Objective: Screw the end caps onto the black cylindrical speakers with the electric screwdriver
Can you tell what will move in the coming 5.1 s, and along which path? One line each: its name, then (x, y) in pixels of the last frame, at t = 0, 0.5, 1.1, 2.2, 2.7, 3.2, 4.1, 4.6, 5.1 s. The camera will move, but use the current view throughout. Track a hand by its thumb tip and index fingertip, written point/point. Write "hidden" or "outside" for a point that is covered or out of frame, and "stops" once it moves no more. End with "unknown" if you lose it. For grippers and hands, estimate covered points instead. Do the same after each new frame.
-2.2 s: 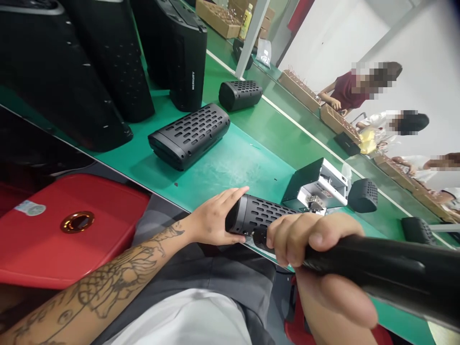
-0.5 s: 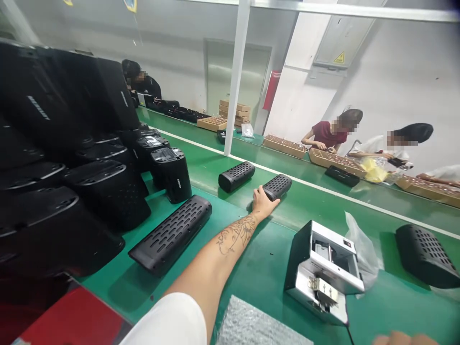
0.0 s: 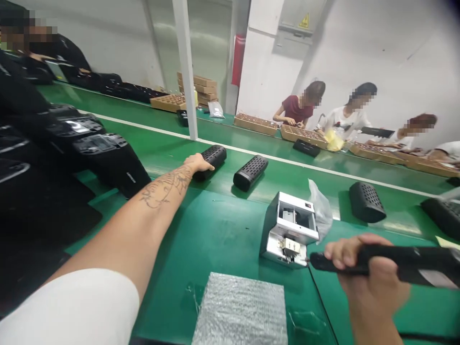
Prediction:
black electric screwdriver: (395, 265) (347, 245) hidden outside (347, 260) outside outside (345, 254) outside
black perforated cylindrical speaker: (210, 161) (229, 251) (246, 304) (245, 319) (241, 313) (239, 307) (236, 313) (241, 313) (241, 315)
left hand: (221, 166)/(205, 158) (188, 286)/(208, 217) (211, 337)/(230, 280) (212, 338)/(224, 288) (212, 343)/(219, 286) outside/(205, 276) outside/(203, 283) outside/(206, 289) outside/(207, 289)
right hand: (387, 263)/(364, 245) (320, 241)/(311, 234) unknown

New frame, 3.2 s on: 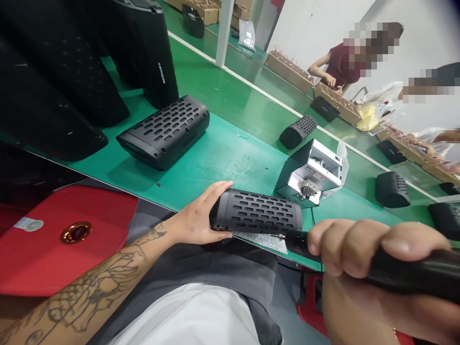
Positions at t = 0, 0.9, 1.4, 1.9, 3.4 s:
black electric screwdriver: (392, 266) (361, 262) (394, 175) (377, 255) (407, 176)
black perforated cylindrical speaker: (256, 213) (255, 215) (258, 216) (261, 215) (267, 236)
left hand: (229, 230)/(232, 184) (230, 234)/(232, 186) (232, 233)/(234, 191) (237, 236)/(236, 191) (249, 311)/(281, 317)
right hand: outside/(403, 255) (321, 294)/(315, 263) (378, 162)/(367, 174) outside/(431, 281) (393, 159)/(372, 166)

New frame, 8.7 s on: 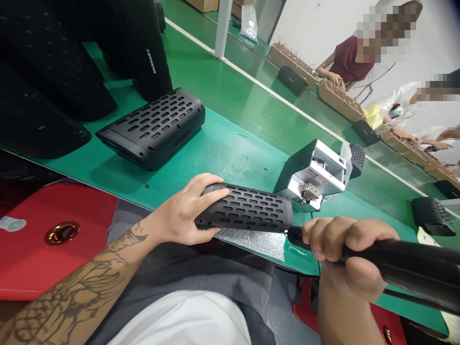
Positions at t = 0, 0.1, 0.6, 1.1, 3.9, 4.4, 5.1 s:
black electric screwdriver: (388, 261) (387, 258) (404, 193) (397, 259) (254, 293) (264, 294) (423, 190)
black perforated cylindrical speaker: (244, 209) (244, 209) (248, 211) (248, 212) (237, 220) (243, 218) (271, 89)
left hand: (216, 221)/(231, 194) (216, 221)/(231, 193) (219, 224)/(232, 195) (223, 227)/(224, 187) (230, 245)/(231, 201) (229, 248)/(230, 195) (266, 113)/(248, 93)
right hand: (354, 265)/(352, 252) (352, 263)/(349, 250) (401, 177)/(385, 183) outside unknown

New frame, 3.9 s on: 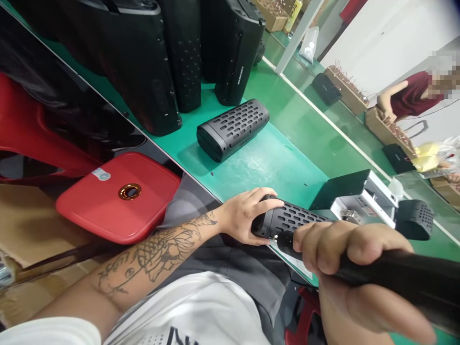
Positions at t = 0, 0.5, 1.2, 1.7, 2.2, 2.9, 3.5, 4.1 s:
black electric screwdriver: (385, 276) (390, 280) outside (459, 243) outside outside outside outside
black perforated cylindrical speaker: (289, 223) (294, 223) (344, 115) (380, 142) stops
black perforated cylindrical speaker: (233, 129) (233, 129) (233, 129) (242, 128) (296, 222) (296, 221) (289, 219) (288, 216)
left hand: (270, 243)/(286, 205) (267, 245)/(282, 199) (315, 131)/(303, 109) (247, 141)/(235, 101) (272, 224)/(308, 215) (274, 228)/(311, 215) (275, 232)/(295, 206) (258, 220)/(268, 177)
right hand: (430, 344)/(356, 265) (339, 296)/(328, 267) outside/(445, 221) (439, 224)/(417, 221) unknown

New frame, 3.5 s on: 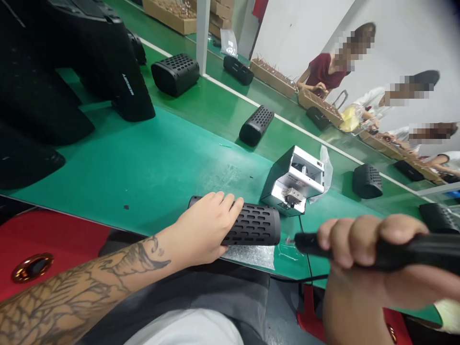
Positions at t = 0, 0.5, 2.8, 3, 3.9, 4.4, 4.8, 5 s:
black electric screwdriver: (388, 251) (389, 205) (367, 324) (363, 327) (339, 301) (317, 277) (310, 270) (310, 275)
left hand: (225, 242)/(240, 206) (199, 239)/(199, 188) (232, 288)/(237, 303) (230, 290)/(231, 309) (225, 309)/(230, 323) (204, 243)/(207, 192) (206, 244)/(208, 196) (206, 244)/(208, 196)
right hand: (440, 275)/(368, 231) (370, 197)/(351, 191) outside outside unknown

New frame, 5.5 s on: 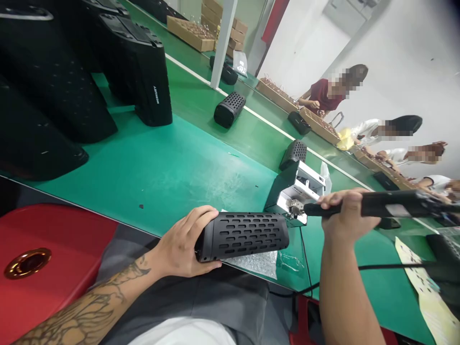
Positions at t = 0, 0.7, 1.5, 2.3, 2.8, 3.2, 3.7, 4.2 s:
black electric screwdriver: (377, 204) (347, 337) (288, 317) (359, 201) (426, 301) (392, 289) (365, 282) (370, 279)
black perforated cylindrical speaker: (243, 236) (245, 234) (241, 231) (253, 249) (244, 226) stops
left hand: (220, 256)/(217, 213) (222, 259)/(222, 213) (223, 259)/(224, 212) (243, 268)/(273, 245) (246, 248)/(253, 209) (247, 250)/(252, 211) stops

